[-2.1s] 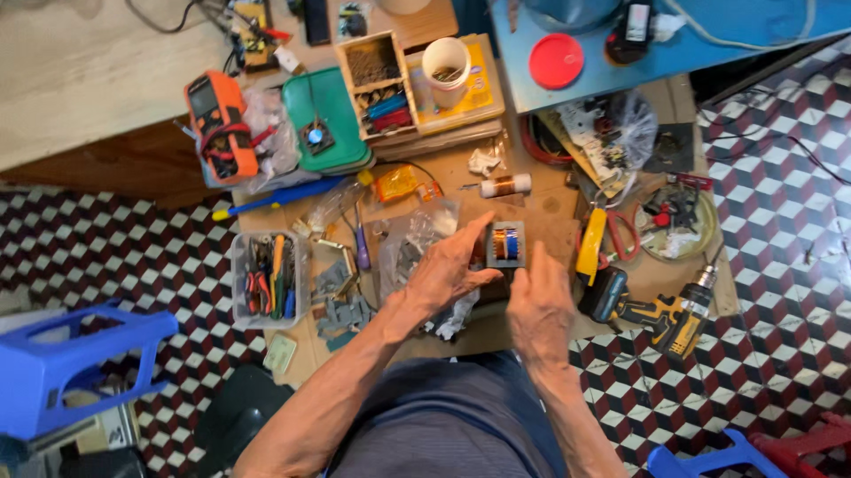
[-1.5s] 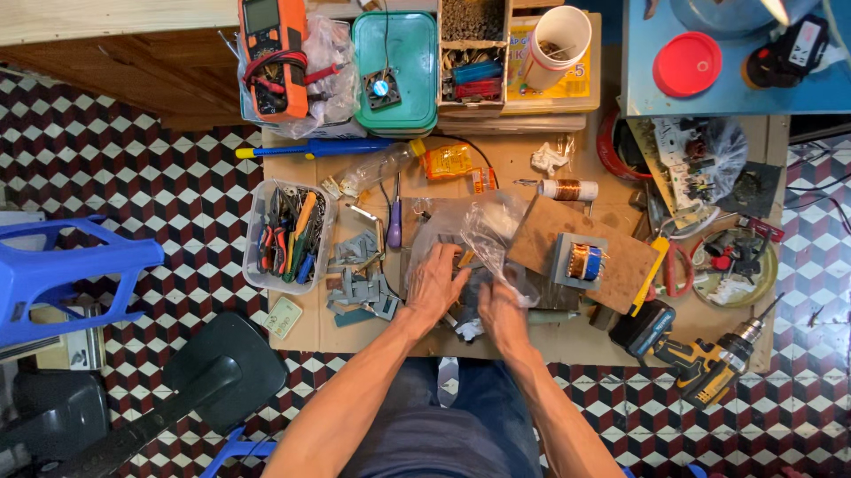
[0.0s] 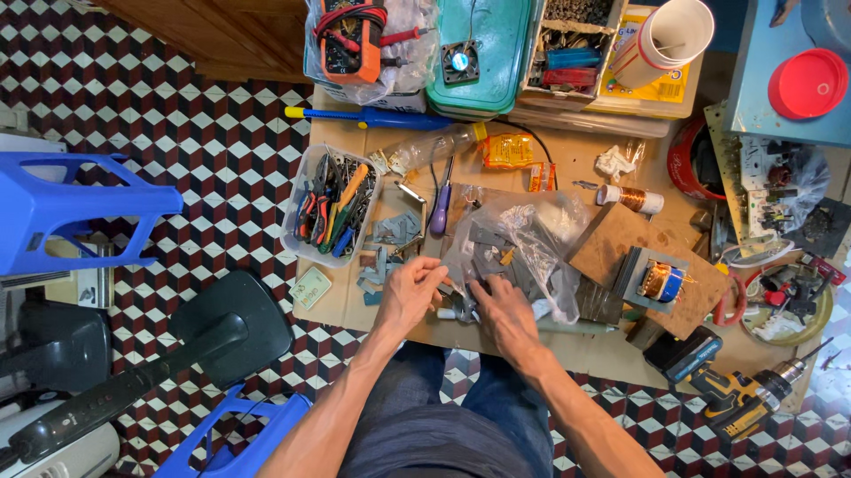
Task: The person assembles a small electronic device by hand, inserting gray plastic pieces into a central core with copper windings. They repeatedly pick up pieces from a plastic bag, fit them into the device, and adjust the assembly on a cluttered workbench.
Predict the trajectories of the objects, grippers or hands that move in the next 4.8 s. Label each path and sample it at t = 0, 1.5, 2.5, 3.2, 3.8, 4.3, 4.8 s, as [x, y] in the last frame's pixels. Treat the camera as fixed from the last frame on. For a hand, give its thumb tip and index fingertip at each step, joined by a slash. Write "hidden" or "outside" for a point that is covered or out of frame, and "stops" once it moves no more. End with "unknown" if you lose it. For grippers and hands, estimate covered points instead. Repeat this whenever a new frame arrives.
clear plastic bag of gray plates: [516, 252] [516, 234] stops
gray E-shaped plate: hidden [453, 252] [625, 249] [625, 252] [630, 255] [632, 258] [644, 263]
gray E-shaped plate: hidden [503, 242] [750, 325] [744, 310] [722, 288] [708, 277] [694, 281]
left hand: [444, 270]/[445, 269] [443, 246]/[438, 247] [607, 248]/[607, 248] [605, 252]/[602, 250] [615, 252]/[604, 247] [621, 256]/[614, 249] [627, 291]/[633, 239]
right hand: [486, 310]/[474, 284] [505, 248]/[514, 240] [774, 365]/[782, 351] [766, 346]/[775, 330] [721, 314]/[741, 292] [715, 300]/[723, 281] [706, 305]/[709, 284]

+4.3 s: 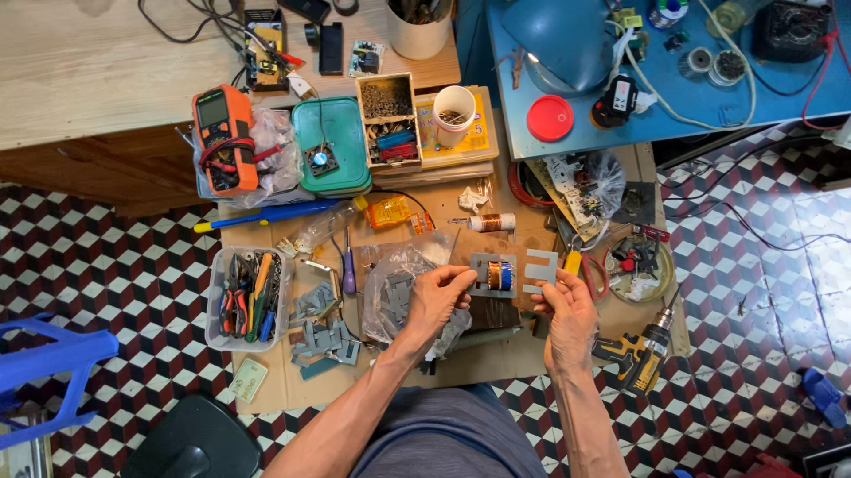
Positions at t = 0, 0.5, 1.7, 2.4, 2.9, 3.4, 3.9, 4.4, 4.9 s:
clear plastic bag of gray plates: [402, 288] [402, 288] [402, 288] [402, 288] [402, 288] [402, 288] [402, 288] [402, 288] [410, 309]
gray E-shaped plate: [541, 271] [534, 276] [506, 279] [502, 280] [505, 276] [500, 280] [504, 282] hidden hidden
left hand: [471, 274]/[473, 271] [481, 297]/[477, 260] [482, 311]/[488, 257] [481, 309]/[488, 255] [481, 310]/[487, 259] [477, 309]/[484, 257] [476, 311]/[478, 248] [490, 304]/[498, 249] [410, 347]/[410, 333]
right hand: [549, 285]/[553, 270] [545, 291]/[547, 276] [521, 292]/[521, 278] [515, 294]/[515, 278] [519, 289]/[519, 274] [512, 292]/[515, 275] [511, 295]/[515, 274] [515, 300]/[522, 273] [438, 375]/[433, 360]

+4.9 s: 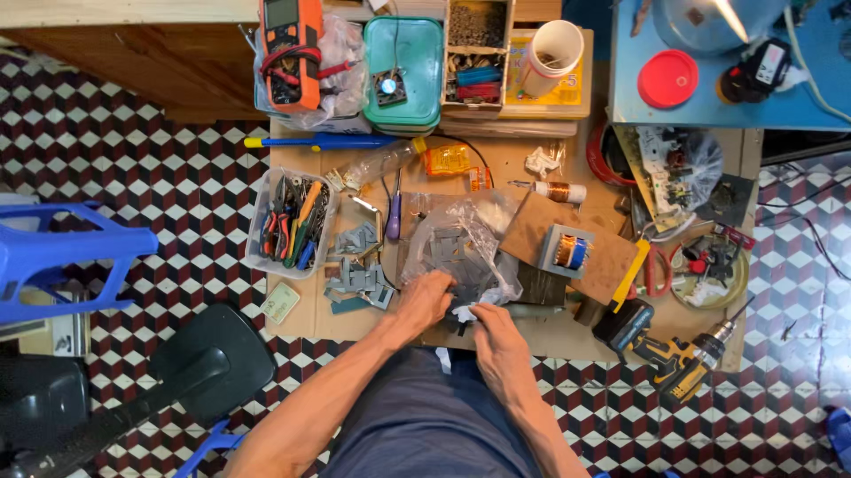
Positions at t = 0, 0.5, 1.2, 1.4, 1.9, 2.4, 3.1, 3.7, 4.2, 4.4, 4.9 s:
clear plastic bag of gray plates: [461, 252] [479, 249] [475, 242] [473, 246] [447, 234] [449, 238] [414, 249] [398, 264] stops
left hand: [452, 291]/[455, 277] [470, 235]/[495, 212] [500, 191]/[503, 176] [494, 201]/[498, 189] [450, 208]/[444, 187] [441, 238]/[444, 236] [353, 275]/[349, 264] [465, 260]/[474, 258] [448, 331]/[444, 327] [457, 340]/[452, 336] [463, 311]/[471, 319]
right hand: [482, 326]/[478, 310] [524, 264]/[525, 268] [507, 265]/[512, 246] [512, 274]/[507, 259] [484, 254]/[480, 254] [500, 266]/[501, 252] [487, 268]/[492, 259] [497, 264]/[488, 263] [506, 304]/[512, 298] [485, 344]/[500, 334] [485, 322]/[482, 318]

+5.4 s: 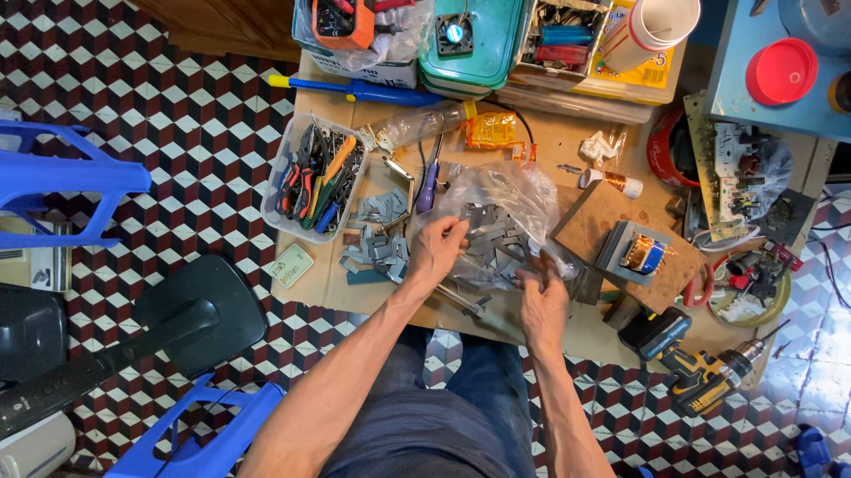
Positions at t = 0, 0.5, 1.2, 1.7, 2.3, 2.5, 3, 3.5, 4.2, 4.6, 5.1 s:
clear plastic bag of gray plates: [496, 226] [493, 226] [493, 226] [493, 226] [486, 207] [491, 208] [490, 208] [496, 203] [490, 205] [494, 209] [492, 199]
cream plastic bobbin: hidden hidden hidden hidden hidden hidden hidden [500, 164] [502, 173] [504, 178] [480, 197]
pale green rod tool with metal shaft and white tip: [489, 317] [479, 311] [518, 328] stops
gray E-shaped plate: hidden [453, 231] [433, 252] [445, 282] hidden hidden hidden hidden hidden hidden hidden
left hand: [466, 224]/[464, 231] [441, 231]/[436, 239] [424, 254]/[425, 261] [439, 286]/[433, 289] [464, 262]/[457, 255] [475, 227]/[473, 219] [427, 215]/[431, 212] [467, 181]/[476, 164] [466, 184]/[466, 174] [462, 188]/[463, 178] [441, 214]/[432, 209]
right hand: [532, 271]/[541, 249] [490, 333]/[495, 305] [478, 303]/[485, 312] [471, 294]/[484, 300] [509, 219]/[507, 208] [518, 213]/[520, 204] [500, 227]/[503, 206] [499, 185]/[509, 147] [516, 172]/[512, 178] [535, 177]/[514, 180] [511, 200]/[489, 202]

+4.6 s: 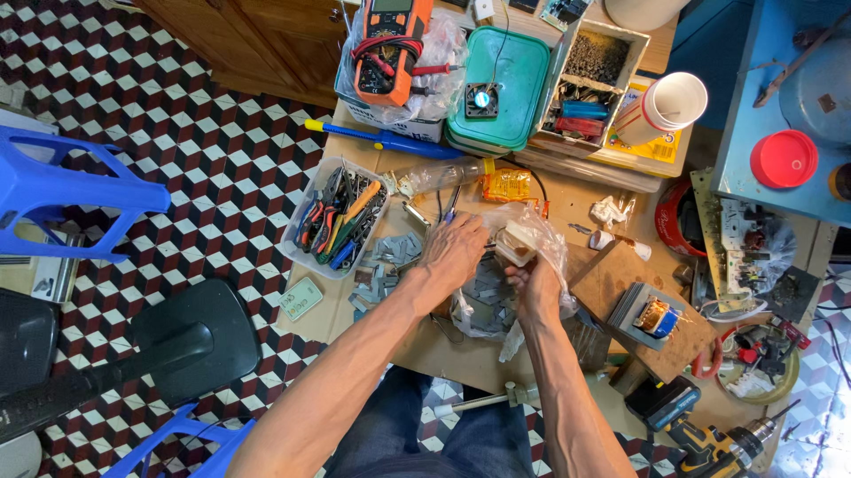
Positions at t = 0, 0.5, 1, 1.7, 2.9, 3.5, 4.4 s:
clear plastic bag of gray plates: [505, 272] [504, 264] [518, 257] [518, 257] [514, 274] [503, 276] [505, 280]
cream plastic bobbin: [516, 244] [493, 261] [506, 276] [508, 214] [440, 207] stops
left hand: [477, 252]/[479, 243] [457, 276]/[449, 270] [452, 284]/[468, 273] [493, 218]/[496, 226] [474, 278]/[442, 296] [468, 289]/[454, 293] [455, 299]/[444, 299]
right hand: [546, 246]/[526, 246] [523, 266]/[501, 266] [505, 309]/[536, 279] [508, 310]/[517, 283] [499, 303]/[523, 272] [527, 295]/[529, 284] [520, 318]/[537, 296]

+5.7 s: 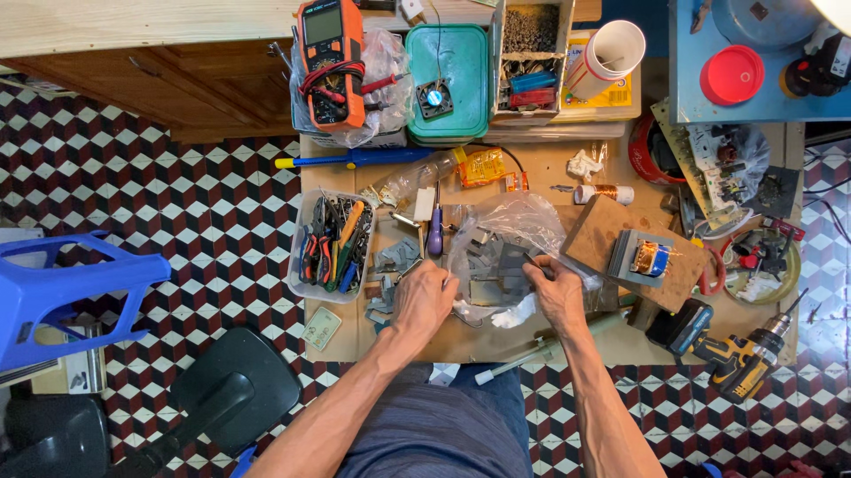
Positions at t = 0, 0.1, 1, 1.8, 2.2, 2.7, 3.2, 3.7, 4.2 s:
gray E-shaped plate: hidden hidden hidden hidden hidden hidden [528, 265] [520, 255] [496, 231]
small gray notched plate: hidden hidden hidden hidden hidden hidden hidden [537, 286] [492, 312]
left hand: [458, 281]/[450, 278] [456, 276]/[448, 265] [495, 246]/[491, 253] [479, 245]/[476, 249] [496, 250]/[494, 254] [493, 254]/[489, 260] [483, 245]/[475, 246] [502, 255]/[492, 255] [479, 229]/[469, 228]
right hand: [528, 267]/[530, 268] [523, 268]/[524, 269] [546, 256]/[544, 251] [553, 269]/[544, 263] [534, 275]/[528, 265] [548, 271]/[543, 275] [551, 278]/[543, 280] [552, 273]/[547, 276] [514, 320]/[509, 314]

